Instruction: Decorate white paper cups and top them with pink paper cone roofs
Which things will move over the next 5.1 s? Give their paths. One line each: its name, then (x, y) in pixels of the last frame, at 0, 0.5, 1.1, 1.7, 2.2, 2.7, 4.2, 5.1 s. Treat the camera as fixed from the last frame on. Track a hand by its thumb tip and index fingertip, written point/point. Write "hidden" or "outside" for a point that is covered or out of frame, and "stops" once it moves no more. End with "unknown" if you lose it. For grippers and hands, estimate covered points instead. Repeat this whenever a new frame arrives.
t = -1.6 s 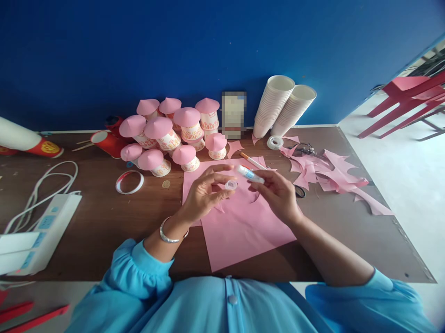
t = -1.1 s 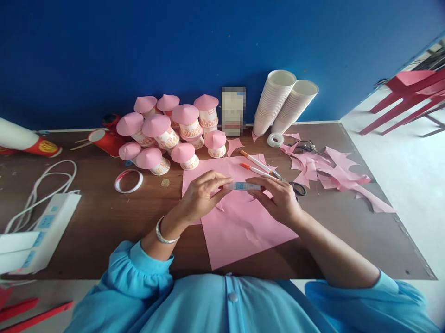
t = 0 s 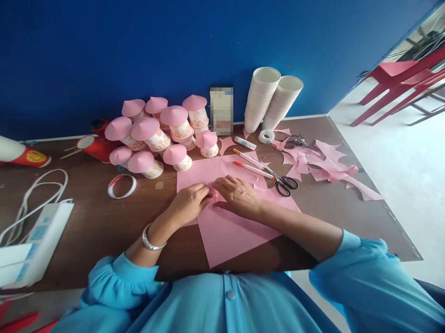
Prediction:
small pink paper scrap: (213, 193) (224, 149) (281, 145) hidden hidden hidden hidden hidden
pointed pink paper scrap: (226, 143) (223, 145) (284, 142) hidden hidden hidden hidden hidden
left hand: (211, 196)/(211, 197) (205, 191)/(208, 186) (209, 167)/(209, 167) (212, 165)/(213, 166) (260, 152)/(270, 148) (236, 179)/(239, 181) (189, 206)/(191, 192) (210, 194)/(207, 194)
right hand: (216, 198)/(213, 192) (231, 147)/(226, 147) (276, 145)/(272, 148) (266, 161)/(259, 162) (280, 155)/(278, 153) unknown

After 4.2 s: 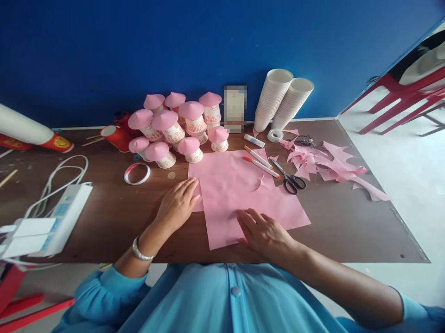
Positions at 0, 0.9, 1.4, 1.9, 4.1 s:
pink paper sheet with round cutouts: (247, 201) (245, 205) hidden hidden (204, 185)
left hand: (198, 195)/(200, 182) (218, 185)/(216, 185) unknown
right hand: (240, 232)/(238, 220) (233, 236)/(236, 228) (270, 221)/(266, 207) (236, 201)/(232, 177) (253, 192)/(248, 191)

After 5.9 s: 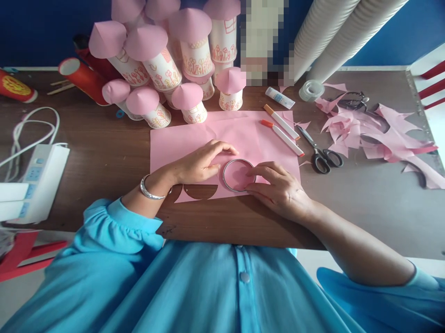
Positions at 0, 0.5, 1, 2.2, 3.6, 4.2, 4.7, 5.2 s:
thin white tape ring: (238, 175) (246, 171) (246, 171) (245, 175) (249, 175) (225, 182) (220, 184) (218, 184)
white marker with red tip: (285, 139) (285, 139) (285, 139) (311, 133) (228, 123) (217, 127) (208, 161) (210, 162)
left hand: (221, 165)/(236, 154) (245, 190)/(254, 159) (241, 186)/(246, 163) (239, 189)/(246, 164) (242, 185)/(249, 160) (239, 209)/(246, 194) (250, 200)/(253, 189) (254, 199)/(253, 192)
right hand: (252, 187)/(247, 188) (283, 160)/(275, 160) (279, 162)/(271, 163) (314, 138)/(312, 133) (217, 105)/(238, 111) (199, 107)/(219, 117) (187, 156)/(209, 155) (192, 159)/(211, 157)

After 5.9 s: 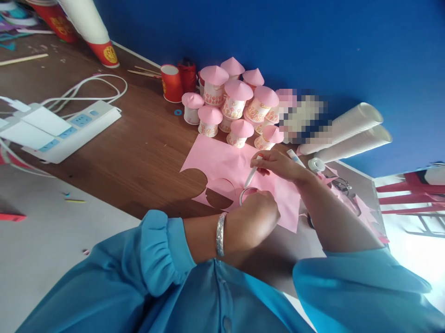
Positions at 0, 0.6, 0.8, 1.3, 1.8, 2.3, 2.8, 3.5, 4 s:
white marker with red tip: (251, 174) (265, 176) (268, 176) (283, 186) (293, 208) (291, 229) (280, 240) (267, 237) (254, 231)
left hand: (255, 221)/(256, 219) (256, 199)/(257, 200) (255, 199)/(259, 200) (257, 205)/(259, 200) (257, 208)/(259, 200) (256, 209)/(258, 202) (255, 211)/(260, 200) (258, 197)/(260, 198) (255, 198)/(258, 198)
right hand: (247, 164)/(255, 169) (264, 164)/(268, 171) (267, 164)/(272, 172) (289, 179)/(287, 185) (298, 204)/(290, 206) (292, 233)/(284, 225) (277, 246)/(275, 241) (268, 249)/(260, 245) (244, 242)/(244, 250)

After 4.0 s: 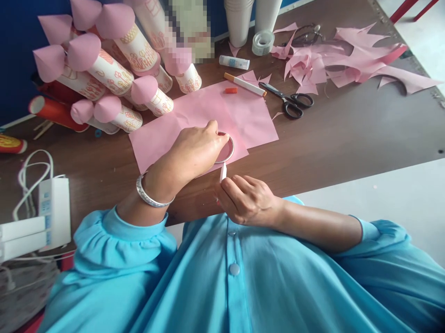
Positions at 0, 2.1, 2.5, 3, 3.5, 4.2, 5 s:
thin white tape ring: (219, 148) (212, 157) (213, 153) (212, 153) (216, 151) (207, 143) (152, 126)
white marker with red tip: (223, 176) (205, 171) (204, 172) (209, 174) (215, 138) (222, 90) (223, 86)
left hand: (209, 147)/(220, 143) (200, 152)/(211, 154) (202, 151)/(210, 151) (202, 150)/(212, 152) (206, 151)/(215, 151) (203, 141)/(210, 131) (166, 147)/(139, 111)
right hand: (217, 193)/(225, 197) (203, 190)/(200, 189) (201, 189)/(200, 187) (211, 190)/(208, 191) unknown

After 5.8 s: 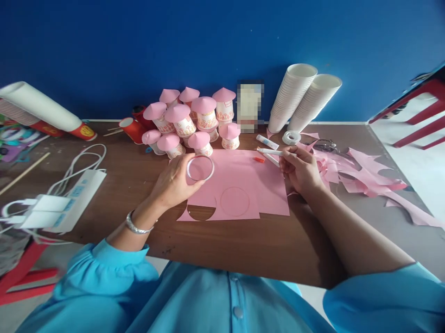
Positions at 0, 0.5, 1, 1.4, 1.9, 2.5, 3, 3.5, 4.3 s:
thin white tape ring: (200, 168) (148, 167) stops
white marker with red tip: (275, 152) (275, 153) (277, 149) (276, 149) (270, 155) (264, 163) (269, 174) stops
red marker cap: (259, 159) (259, 159) (259, 159) (250, 153) (251, 156) (252, 165) stops
black-handled scissors: (305, 189) (305, 189) (305, 189) (305, 189) (305, 189) (305, 189) (305, 189) (302, 186) (319, 184)
left hand: (199, 178)/(196, 156) (155, 173)/(141, 157) (251, 162)/(256, 157) (252, 155)/(250, 154) (254, 158)/(250, 156) (250, 164)/(253, 147) (208, 173)/(212, 166) (203, 177)/(207, 169) (211, 212)/(208, 208)
right hand: (281, 151)/(283, 155) (282, 151)/(284, 156) (288, 147)/(291, 152) (289, 146)/(290, 151) (280, 151)/(282, 156) (271, 159)/(270, 161) (299, 165)/(298, 171) (312, 191)/(306, 182) (313, 198)/(308, 186)

